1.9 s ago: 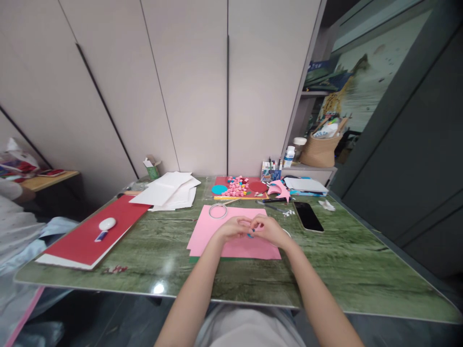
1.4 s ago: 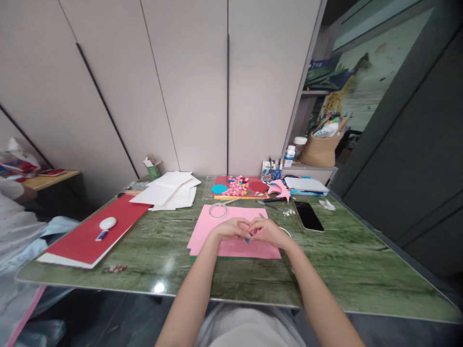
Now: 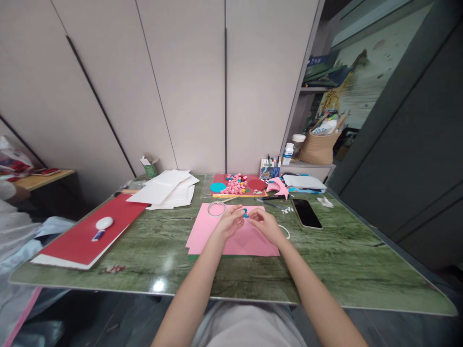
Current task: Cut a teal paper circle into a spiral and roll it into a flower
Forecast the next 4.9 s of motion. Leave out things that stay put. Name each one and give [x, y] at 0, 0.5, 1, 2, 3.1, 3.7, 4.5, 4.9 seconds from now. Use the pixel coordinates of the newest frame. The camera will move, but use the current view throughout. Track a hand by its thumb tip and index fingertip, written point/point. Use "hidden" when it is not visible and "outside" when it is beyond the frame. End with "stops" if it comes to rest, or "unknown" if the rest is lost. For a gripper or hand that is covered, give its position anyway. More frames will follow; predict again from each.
teal rolled paper flower: [245, 213] [247, 214] [248, 214] [251, 216] stops
left hand: [244, 212]/[242, 206] [245, 213]/[243, 207] [246, 215]/[244, 208] [248, 216]/[245, 209] [250, 220]/[249, 213] [249, 218]/[248, 211] stops

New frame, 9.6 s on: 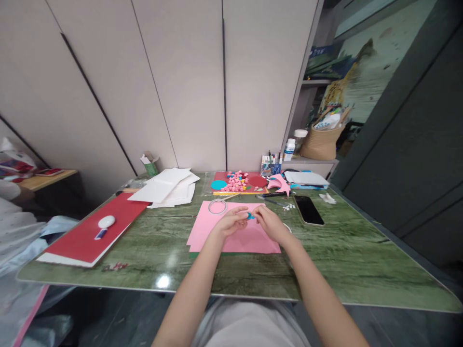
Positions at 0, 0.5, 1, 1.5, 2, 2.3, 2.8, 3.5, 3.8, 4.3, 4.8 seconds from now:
teal rolled paper flower: [251, 217] [250, 218] [248, 215] [247, 213] [248, 213] [251, 214] [251, 217] [249, 223] [249, 223] [250, 227] [251, 227]
left hand: [248, 215]/[248, 209] [249, 219]/[250, 212] [246, 215]/[247, 208] [245, 214]/[245, 207] [246, 213]/[245, 205] [249, 216]/[248, 206] [250, 220]/[250, 209] [245, 225]/[249, 214] [245, 225]/[250, 214] [245, 229]/[251, 216] [246, 229]/[251, 217]
right hand: [256, 215]/[255, 218] [257, 216]/[255, 219] [258, 214]/[256, 217] [256, 216]/[254, 217] [256, 215]/[254, 216] [256, 215]/[254, 215] [256, 216]/[255, 218] [253, 222]/[252, 224] [252, 221]/[253, 226] stops

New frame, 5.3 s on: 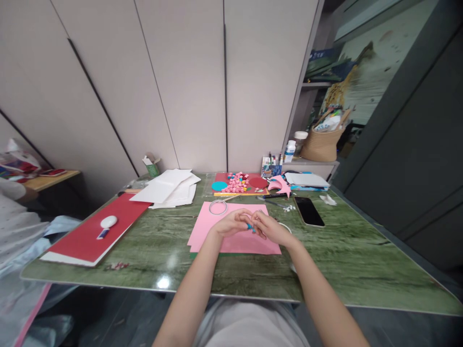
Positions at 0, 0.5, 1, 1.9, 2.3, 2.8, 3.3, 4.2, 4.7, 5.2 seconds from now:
teal rolled paper flower: [250, 227] [251, 223] [251, 219] [248, 212] [249, 213] stops
small white tape backing scrap: hidden [277, 202] [291, 199] hidden hidden hidden hidden hidden hidden hidden
left hand: [247, 229]/[252, 216] [248, 224]/[251, 213] [249, 221]/[250, 210] [248, 219]/[249, 211] [248, 219]/[247, 210] [248, 220]/[249, 213] [249, 221]/[250, 214] stops
right hand: [254, 220]/[254, 225] [282, 202]/[280, 206] [293, 204]/[290, 201] [257, 220]/[253, 213] [256, 221]/[254, 215] stops

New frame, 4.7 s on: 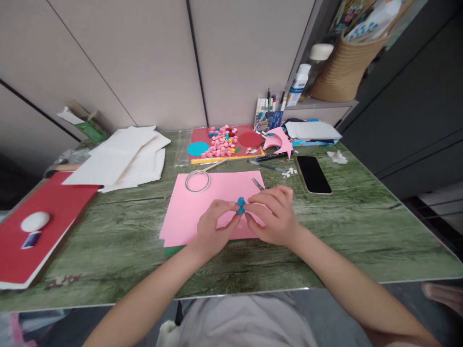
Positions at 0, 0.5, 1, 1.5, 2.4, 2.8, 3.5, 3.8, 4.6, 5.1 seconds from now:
left hand: [238, 217]/[234, 202] [237, 216]/[232, 203] [237, 217]/[235, 206] [237, 216]/[235, 205] [243, 214]/[227, 189] [244, 214]/[226, 188] [244, 216]/[236, 193] [244, 216]/[236, 195] [241, 215]/[238, 196] [245, 214]/[247, 207]

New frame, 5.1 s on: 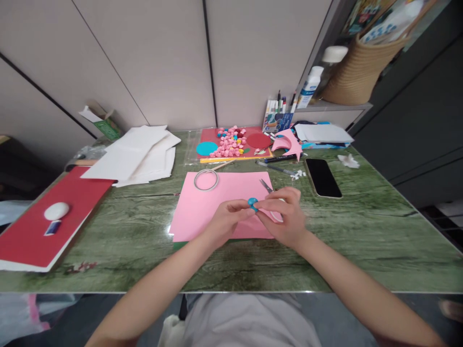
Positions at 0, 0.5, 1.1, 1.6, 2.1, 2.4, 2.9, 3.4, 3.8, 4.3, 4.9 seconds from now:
left hand: [255, 212]/[258, 207] [254, 213]/[253, 208] [250, 211]/[255, 209] [249, 211]/[253, 208] [249, 210]/[253, 211] [249, 211]/[252, 213] [248, 213]/[252, 213] [248, 213]/[251, 214] stops
right hand: [259, 208]/[257, 206] [260, 211]/[257, 215] [263, 221]/[262, 228] [264, 218]/[261, 225] [262, 222]/[263, 229] [260, 211]/[259, 214] [255, 212]/[255, 210] [257, 215]/[257, 217] [255, 214]/[259, 207] stops

